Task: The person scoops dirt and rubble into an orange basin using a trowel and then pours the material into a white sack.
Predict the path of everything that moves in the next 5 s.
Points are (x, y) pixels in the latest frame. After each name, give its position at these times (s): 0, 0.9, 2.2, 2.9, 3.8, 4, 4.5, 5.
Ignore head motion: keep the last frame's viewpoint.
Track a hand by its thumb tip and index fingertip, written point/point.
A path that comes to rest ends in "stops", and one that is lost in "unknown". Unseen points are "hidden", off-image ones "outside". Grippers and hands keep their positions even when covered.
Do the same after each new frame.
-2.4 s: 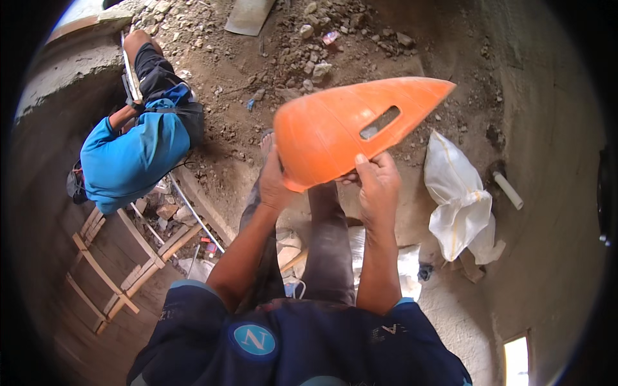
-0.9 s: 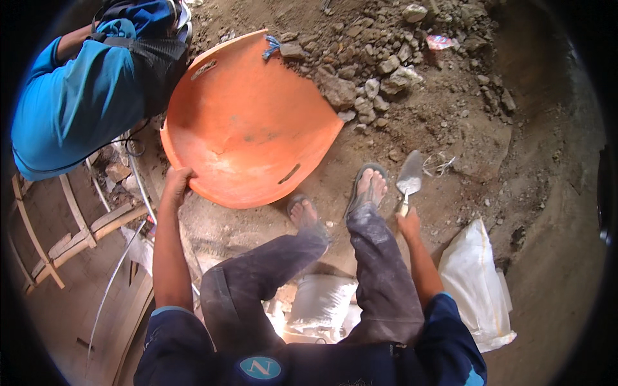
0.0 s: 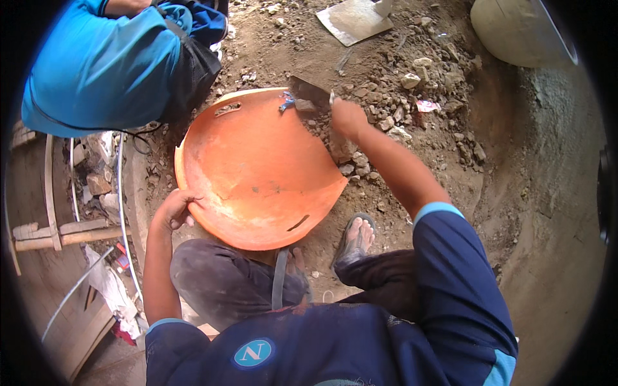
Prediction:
orange plastic basin: (256, 169) (262, 165) (267, 158) (264, 156) (266, 154) (260, 152) (265, 157) (265, 159)
metal trowel with wooden handle: (319, 96) (399, 143) (341, 173) (480, 175) (374, 130) (312, 140) (374, 73) (330, 153)
left hand: (199, 194)/(202, 200) (211, 185)/(212, 189) (212, 174)/(210, 176) (202, 180)/(202, 181) (209, 175)/(207, 175) (206, 176)/(205, 173) (211, 176)/(210, 163) (210, 181)/(208, 166)
right hand: (338, 111)/(339, 110) (378, 161)/(386, 160) (320, 201)/(329, 198) (460, 176)/(464, 178) (361, 158)/(370, 151) (317, 179)/(322, 168) (382, 98)/(386, 92) (344, 177)/(349, 169)

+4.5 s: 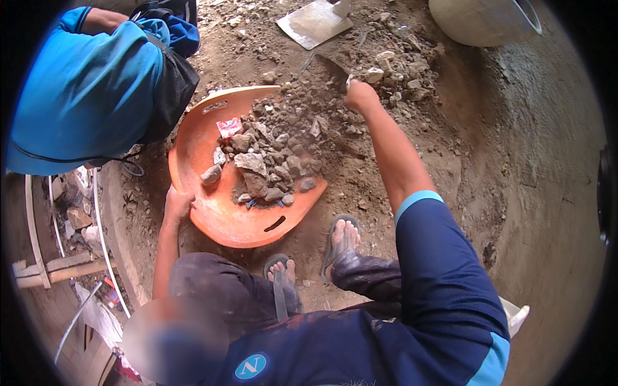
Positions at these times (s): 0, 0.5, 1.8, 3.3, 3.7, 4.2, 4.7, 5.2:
metal trowel with wooden handle: (341, 72) (307, 156) (318, 84) (405, 130) (381, 152) (315, 155) (328, 183) (279, 182)
left hand: (192, 194)/(190, 181) (192, 198)/(188, 184) (197, 203)/(197, 197) (192, 202)/(193, 197) (198, 210)/(196, 209) (195, 199)/(196, 196) (190, 201)/(185, 207) (191, 203)/(184, 204)
right hand: (351, 95)/(354, 90) (325, 177)/(328, 169) (341, 103)/(342, 100) (385, 147)/(391, 147) (363, 176)/(371, 170) (307, 192)/(314, 186) (319, 203)/(326, 201) (284, 221)/(289, 215)

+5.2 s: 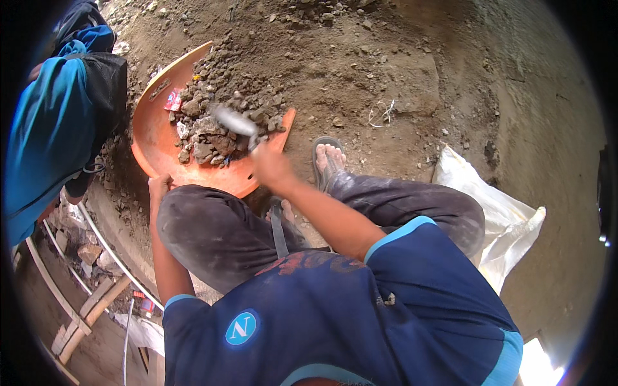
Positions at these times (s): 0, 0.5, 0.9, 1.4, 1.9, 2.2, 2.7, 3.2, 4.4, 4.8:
metal trowel with wooden handle: (243, 126) (342, 139) (327, 109) (402, 27) (368, 32) (340, 36) (298, 60) (323, 4) outside outside
right hand: (261, 161)/(264, 154) (313, 142)/(317, 146) (294, 113)/(300, 118) (386, 40)/(394, 39) (368, 55)/(370, 47) (341, 62)/(345, 52) (307, 91)/(310, 80) (332, 36)/(332, 25) (316, 12)/(316, 5) (318, 4)/outside

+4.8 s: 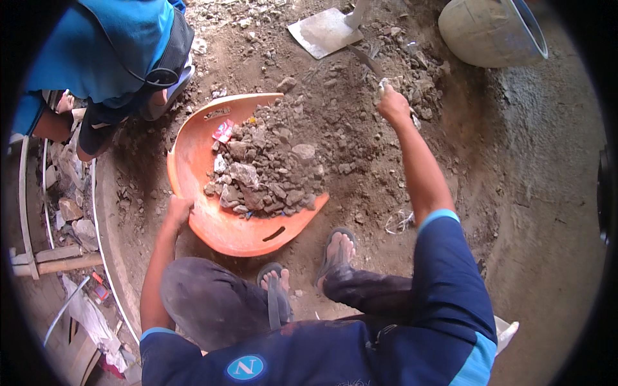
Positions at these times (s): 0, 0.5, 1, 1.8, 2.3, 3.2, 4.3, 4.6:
metal trowel with wooden handle: (374, 71) (358, 121) (318, 97) (339, 108) (349, 57) (318, 126) (311, 156) (266, 182)
right hand: (384, 101)/(387, 95) (381, 137)/(383, 130) (346, 105)/(345, 103) (364, 127)/(364, 123) (361, 86)/(362, 84) (340, 149)/(341, 144) (312, 186)/(317, 180) (285, 212)/(288, 204)

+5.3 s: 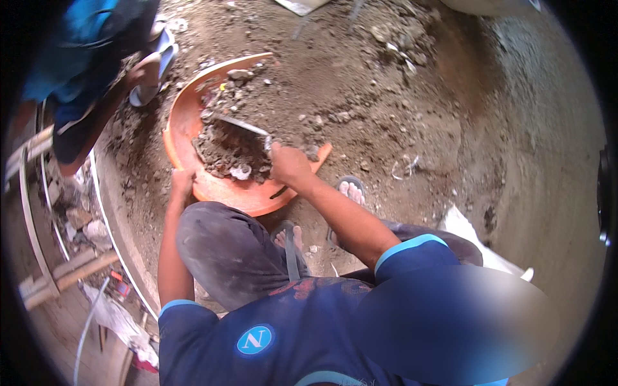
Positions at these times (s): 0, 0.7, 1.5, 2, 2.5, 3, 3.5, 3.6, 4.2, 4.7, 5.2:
orange plastic basin: (241, 137) (242, 135) (236, 139) (239, 141) (238, 143) (240, 142) (233, 146) (236, 146) (240, 142) (243, 145) (261, 155)
metal trowel with wooden handle: (251, 132) (340, 122) (302, 142) (314, 111) (260, 155) (283, 159) (270, 88) (253, 103) (285, 68) (286, 62) (286, 62)
left hand: (191, 171)/(192, 177) (182, 164)/(175, 160) (177, 170)/(165, 163) (182, 171)/(170, 164) (183, 166)/(170, 163) (181, 174)/(176, 174) (172, 172)/(176, 174) (173, 171)/(178, 173) (170, 150)/(160, 153) (190, 104)/(184, 97) (195, 122)/(195, 129)
right hand: (283, 158)/(284, 152) (329, 149)/(338, 146) (304, 176)/(311, 172) (317, 145)/(323, 137) (276, 194)/(280, 185) (277, 197)/(287, 189) (273, 127)/(276, 120) (266, 136)/(267, 130) (305, 100)/(319, 103) (289, 175)/(286, 179) (342, 137)/(323, 153)

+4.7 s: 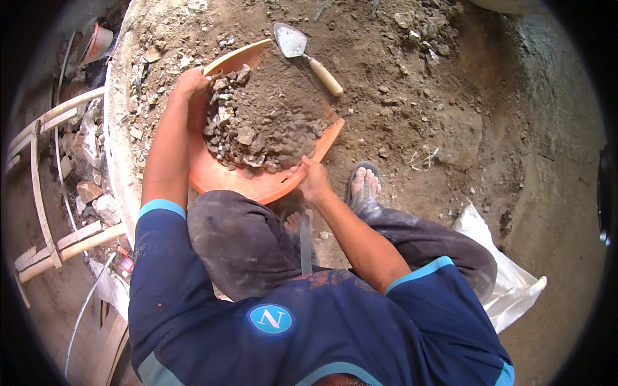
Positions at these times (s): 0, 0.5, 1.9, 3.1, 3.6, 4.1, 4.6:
orange plastic basin: (261, 124) (278, 134) hidden (491, 346) (473, 336) (477, 334) (472, 329)
left hand: (209, 81)/(203, 74) (213, 97)/(213, 105) unknown
right hand: (305, 156)/(302, 160) (362, 122)/(342, 136) unknown

